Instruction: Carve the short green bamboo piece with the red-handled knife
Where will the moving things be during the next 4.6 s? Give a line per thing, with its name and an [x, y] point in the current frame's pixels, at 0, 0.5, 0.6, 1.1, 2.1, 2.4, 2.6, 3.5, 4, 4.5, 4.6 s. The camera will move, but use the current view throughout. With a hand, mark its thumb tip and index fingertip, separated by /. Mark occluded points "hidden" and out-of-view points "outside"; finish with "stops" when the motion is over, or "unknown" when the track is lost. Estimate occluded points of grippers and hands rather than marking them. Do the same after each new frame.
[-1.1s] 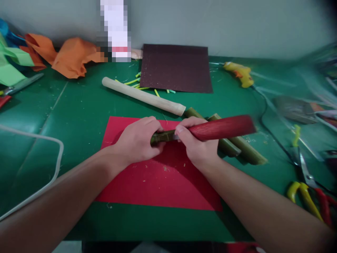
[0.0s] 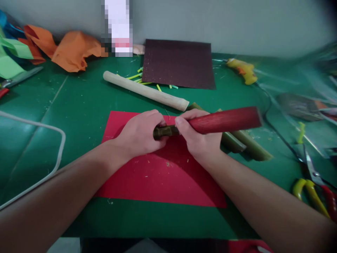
red-handled carving knife: [219, 122] [220, 120] [219, 121] [219, 120] [218, 118] [219, 116] [221, 119] [222, 118] [224, 117] [223, 118] [222, 115]

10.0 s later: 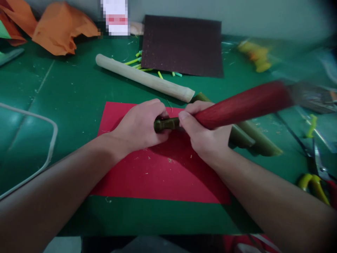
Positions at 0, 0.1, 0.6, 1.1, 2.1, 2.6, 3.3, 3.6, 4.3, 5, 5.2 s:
red-handled carving knife: [236, 108] [238, 108] [236, 115] [232, 109] [234, 108] [234, 108] [238, 107] [235, 106] [236, 106] [235, 106] [239, 106]
right hand: [178, 110]/[184, 121] [179, 111]/[185, 122] [176, 110]/[180, 121] [178, 108]/[183, 119] [179, 104]/[184, 114] [179, 104]/[184, 116] [181, 102]/[184, 113] [179, 105]/[184, 117] [180, 105]/[185, 116] [179, 106]/[184, 118] [181, 102]/[184, 113]

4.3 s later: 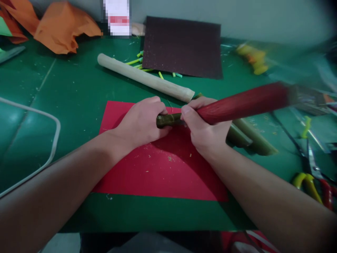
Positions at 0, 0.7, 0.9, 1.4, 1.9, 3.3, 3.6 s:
red-handled carving knife: [235, 106] [234, 106] [238, 106] [232, 107] [237, 105] [237, 116] [231, 120]
right hand: [181, 105]/[185, 116] [180, 106]/[185, 117] [182, 102]/[185, 113] [179, 103]/[183, 113] [182, 100]/[185, 112] [201, 102]/[188, 110] [194, 102]/[189, 103]

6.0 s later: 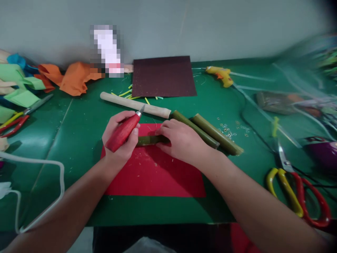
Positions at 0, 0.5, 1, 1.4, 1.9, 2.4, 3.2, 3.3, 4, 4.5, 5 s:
red-handled carving knife: [125, 131] [112, 136] [120, 138] [120, 136] [125, 133] [130, 133] [130, 120] [130, 124] [132, 124] stops
short green bamboo piece: [151, 140] [151, 140] [157, 137] [154, 140] [158, 139] [158, 140] [155, 141] [156, 141] [157, 140] stops
left hand: [140, 132]/[137, 113] [127, 125]/[132, 121] [145, 132]/[140, 132] [143, 126]/[145, 132] [146, 129]/[146, 135] [151, 135]/[145, 142] [150, 127]/[145, 135] [149, 129]/[145, 136] [152, 130]/[149, 138] stops
right hand: [158, 143]/[156, 136] [157, 145]/[155, 139] [156, 142]/[160, 142] [152, 144]/[152, 137] [154, 144]/[148, 133] [154, 143]/[148, 135] [151, 147]/[146, 134] [151, 147]/[146, 134] [154, 144]/[151, 136] stops

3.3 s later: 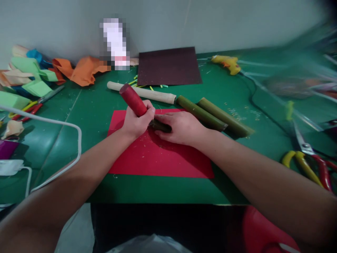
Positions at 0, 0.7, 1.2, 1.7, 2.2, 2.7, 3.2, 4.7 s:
right hand: [156, 130]/[151, 119] [159, 128]/[156, 122] stops

